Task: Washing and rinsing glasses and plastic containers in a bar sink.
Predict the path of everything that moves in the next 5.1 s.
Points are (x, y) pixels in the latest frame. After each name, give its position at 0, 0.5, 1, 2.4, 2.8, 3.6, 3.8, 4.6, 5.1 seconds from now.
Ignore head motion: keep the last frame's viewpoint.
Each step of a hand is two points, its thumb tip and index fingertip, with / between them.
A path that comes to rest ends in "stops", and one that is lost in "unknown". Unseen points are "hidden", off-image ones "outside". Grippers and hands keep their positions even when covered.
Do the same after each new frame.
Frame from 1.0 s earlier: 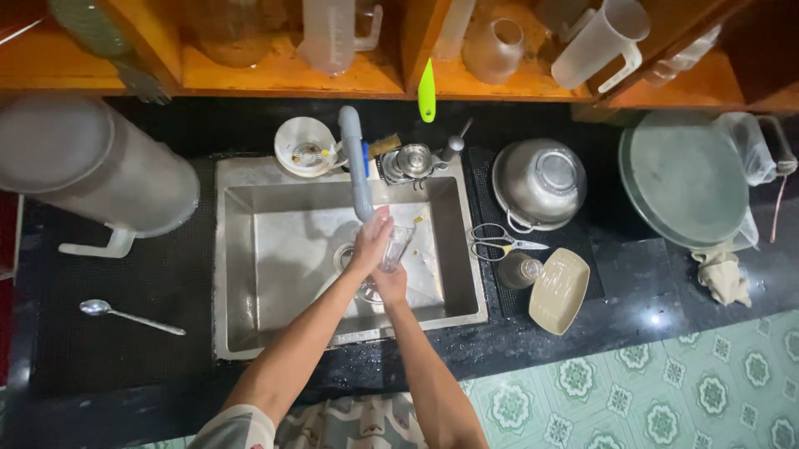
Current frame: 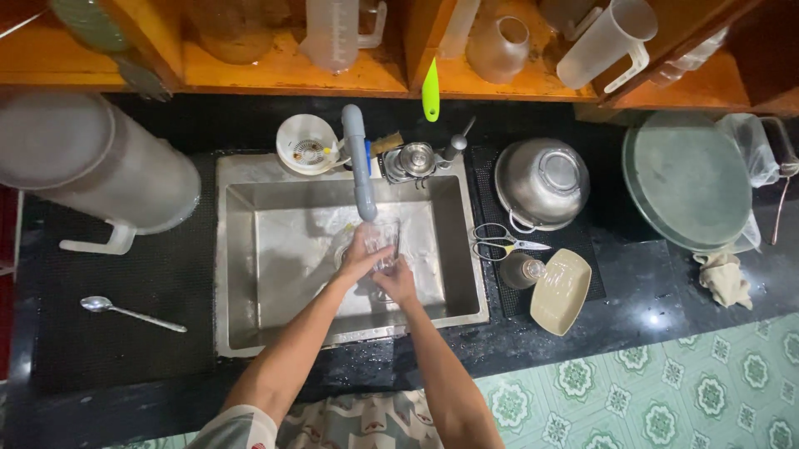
clear drinking glass: (386, 247) (371, 225) (364, 219) (394, 242) (387, 279) (383, 236) (386, 219) (374, 194) (385, 209)
left hand: (395, 253)/(373, 224) (385, 236)/(354, 204) (377, 237)/(347, 194) (371, 248)/(373, 234) (321, 248)/(321, 252) (402, 224)/(375, 197) (373, 206)/(377, 200) (337, 215)/(337, 204) (367, 223)/(360, 200)
right hand: (371, 275)/(386, 259) (357, 258)/(364, 235) (350, 254)/(359, 230) (399, 267)/(405, 237) (398, 287)/(389, 266) (369, 250)/(375, 228) (380, 222)/(363, 222) (364, 173)/(361, 182) (404, 191)/(382, 185)

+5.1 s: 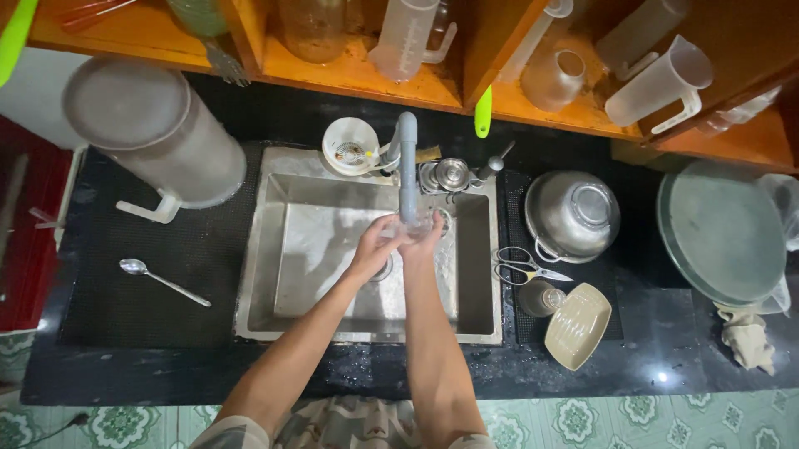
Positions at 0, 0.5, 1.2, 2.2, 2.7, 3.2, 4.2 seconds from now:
clear drinking glass: (418, 227) (407, 238) (426, 236) (418, 243) (426, 266) (423, 283) (373, 225)
left hand: (401, 238)/(397, 216) (388, 232)/(390, 228) (420, 195)/(425, 199) (424, 271)/(418, 232) (418, 241)/(421, 227) (398, 222)/(398, 233) (392, 241)/(371, 200)
right hand: (438, 212)/(417, 204) (403, 233)/(392, 231) (395, 256)/(418, 246) (392, 266)/(408, 255) (405, 284)/(411, 270) (410, 291)/(410, 289) (391, 192)/(395, 197)

